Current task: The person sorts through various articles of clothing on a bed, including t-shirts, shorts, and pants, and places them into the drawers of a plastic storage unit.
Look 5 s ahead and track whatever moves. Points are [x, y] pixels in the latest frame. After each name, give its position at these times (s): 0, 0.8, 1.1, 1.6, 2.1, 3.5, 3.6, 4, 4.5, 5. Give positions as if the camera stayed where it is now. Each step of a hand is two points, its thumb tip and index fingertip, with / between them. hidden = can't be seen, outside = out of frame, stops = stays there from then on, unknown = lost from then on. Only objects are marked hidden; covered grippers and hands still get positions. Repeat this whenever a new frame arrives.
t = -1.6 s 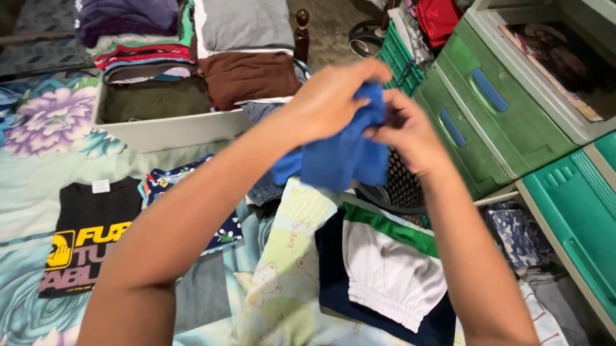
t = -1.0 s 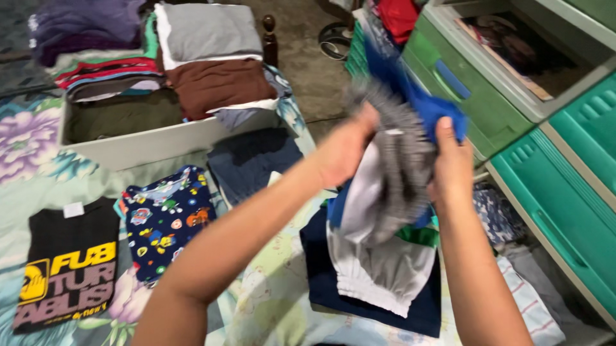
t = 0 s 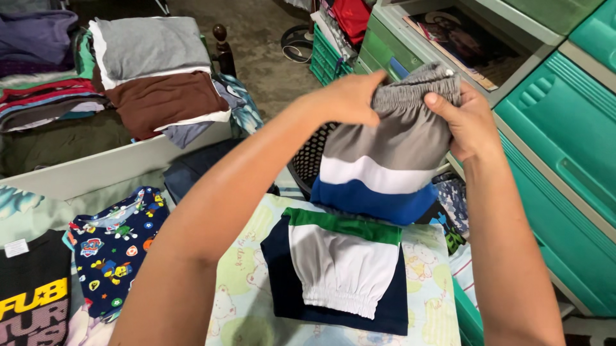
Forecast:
grey, white and blue shorts: [383, 149] [408, 149] [420, 123] [352, 278] [349, 261] [486, 278] [489, 281] [487, 278] [502, 256] [489, 250]
left hand: [376, 121]/[383, 82] [400, 130]/[409, 111] [408, 90]/[406, 68] outside [301, 265]/[294, 240] [463, 257]/[453, 252] [468, 258]/[460, 256] [473, 242]/[473, 239] [472, 251]/[472, 233] [477, 279]/[473, 268]
right hand: [428, 97]/[432, 77] [467, 99]/[466, 71] [495, 95]/[510, 57] outside/[423, 323] [398, 284]/[408, 267] [502, 308]/[490, 302] [505, 307]/[493, 304] [526, 292]/[529, 292] [505, 282]/[508, 268] [481, 271]/[498, 264]

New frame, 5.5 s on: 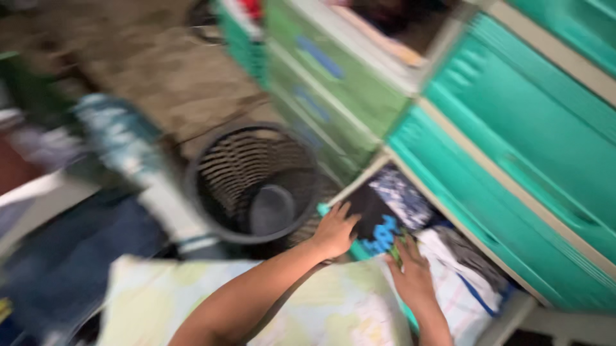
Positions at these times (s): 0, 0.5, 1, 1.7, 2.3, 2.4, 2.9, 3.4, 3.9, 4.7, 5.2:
blue denim shorts: [72, 264] [72, 264] [111, 248] [114, 249] [0, 292] [52, 323] outside outside outside outside outside
left hand: [355, 236]/[358, 215] [158, 240]/[148, 224] [79, 246]/[57, 242] [86, 248]/[82, 243] outside outside outside outside/[196, 328] outside outside [197, 345]/[188, 335]
right hand: [389, 259]/[398, 240] [155, 240]/[156, 217] [169, 254]/[167, 247] [168, 252]/[163, 235] [181, 243]/[140, 228] [242, 289]/[206, 278] outside/[322, 340] [324, 330]/[330, 308] outside outside/[345, 342] [338, 307]/[347, 307]

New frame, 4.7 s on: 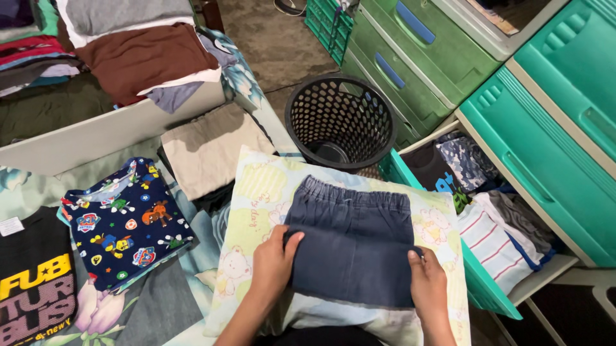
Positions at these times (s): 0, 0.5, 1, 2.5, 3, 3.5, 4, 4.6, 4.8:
blue denim shorts: [351, 245] [346, 233] [349, 226] [310, 192] stops
beige shorts: [212, 151] [212, 151] [212, 151] [226, 149] [228, 117] [376, 196] [357, 255] [353, 260] [362, 259]
left hand: [299, 234]/[288, 229] [298, 221]/[288, 216] [287, 240]/[281, 214] [200, 182]/[177, 175] [204, 96]/[202, 79] [296, 224]/[314, 200] [318, 223]/[303, 199] [317, 226]/[313, 211] [321, 224]/[312, 206]
right hand: [412, 252]/[413, 248] [405, 227]/[410, 230] [420, 251]/[431, 234] [234, 183]/[225, 162] [270, 115]/[264, 104] [417, 232]/[408, 221] [412, 225]/[428, 207] [399, 232]/[412, 224] [424, 235]/[423, 222]

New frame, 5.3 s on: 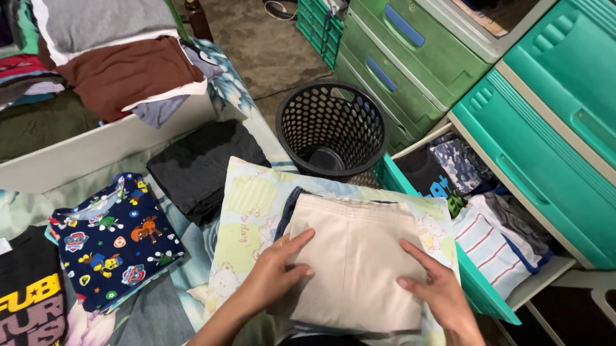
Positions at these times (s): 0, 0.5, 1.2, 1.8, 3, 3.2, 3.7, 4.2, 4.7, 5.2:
blue denim shorts: [288, 211] [288, 211] [288, 211] [288, 211] [288, 211] [288, 211] [288, 211] [288, 211] [273, 262] hidden
beige shorts: [351, 264] [357, 263] [352, 254] [367, 231] [352, 248] [353, 248] [348, 254] [345, 248] [345, 251] [415, 220]
left hand: [309, 274]/[313, 232] [300, 303]/[301, 284] [285, 311]/[293, 253] [337, 226]/[340, 209] [292, 234]/[276, 196] [354, 217]/[359, 200] [409, 210]/[400, 207] [361, 224]/[348, 194] [280, 237]/[274, 223] [386, 198]/[383, 186]
right hand: [401, 285]/[405, 247] [448, 300]/[445, 284] [337, 311]/[344, 275] [397, 268]/[396, 225] [418, 212]/[411, 217] [414, 219]/[406, 220] [414, 267]/[412, 251] [370, 232]/[380, 200] [411, 237]/[402, 234] [449, 239]/[439, 227]

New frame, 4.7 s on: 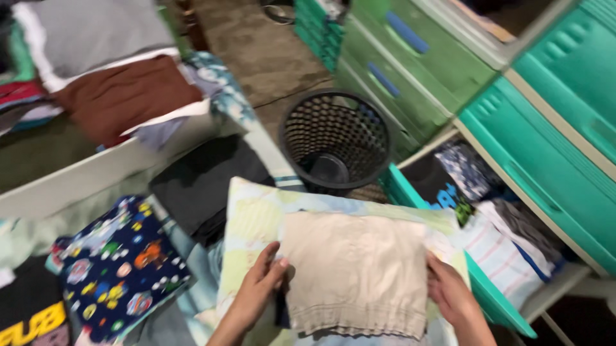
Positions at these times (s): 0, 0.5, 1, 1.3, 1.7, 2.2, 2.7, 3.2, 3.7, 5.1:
beige shorts: [354, 274] [434, 241] [466, 200] [455, 194] [474, 189] [462, 186] [468, 177] stops
dark grey shorts with white stripes: [202, 187] [202, 187] [202, 187] [202, 187] [202, 187] [202, 187] [202, 187] [202, 187] [220, 187] [354, 278]
left hand: [287, 260]/[281, 244] [396, 222]/[393, 206] [440, 179]/[444, 174] [438, 165]/[441, 159] [449, 168]/[453, 149] [464, 187]/[456, 159] [414, 193]/[427, 169] [285, 153]/[279, 141] [205, 210]/[183, 218] [305, 268]/[290, 219]
right hand: [422, 256]/[412, 252] [463, 261]/[451, 246] [478, 223]/[468, 218] [477, 205]/[477, 201] [486, 213]/[500, 204] [464, 189]/[477, 189] [418, 190]/[435, 173] [280, 158]/[287, 131] [260, 174]/[267, 172] [448, 279]/[459, 263]

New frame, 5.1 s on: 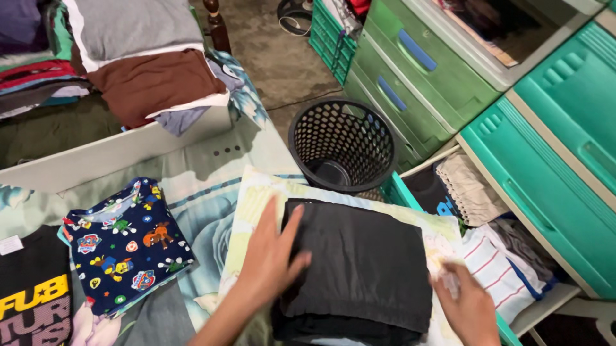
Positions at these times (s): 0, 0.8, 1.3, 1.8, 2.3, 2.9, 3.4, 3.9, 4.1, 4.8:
dark grey shorts with white stripes: [356, 264] [397, 193] [363, 291] [419, 278] [467, 302] [492, 267] [503, 257] [494, 254] [511, 247] [511, 247]
black garment with white logo: [337, 330] [337, 330] [337, 330] [337, 330] [337, 330] [337, 330] [337, 330] [337, 330] [337, 330] [391, 252]
left hand: [307, 257]/[296, 208] [312, 234]/[335, 220] [272, 319]/[297, 309] [331, 245]/[335, 232] [437, 270]/[446, 250] [466, 239]/[472, 228] [474, 240]/[482, 223] [480, 258]/[476, 246] [450, 224]/[447, 218] [286, 256]/[265, 224]
right hand: [442, 279]/[454, 265] [489, 257]/[489, 250] [425, 333]/[418, 320] [497, 307]/[498, 296] outside/[487, 338] [511, 297]/[504, 291] [521, 281]/[543, 281] [493, 268]/[511, 270] [474, 263]/[487, 261] [389, 260]/[388, 241]

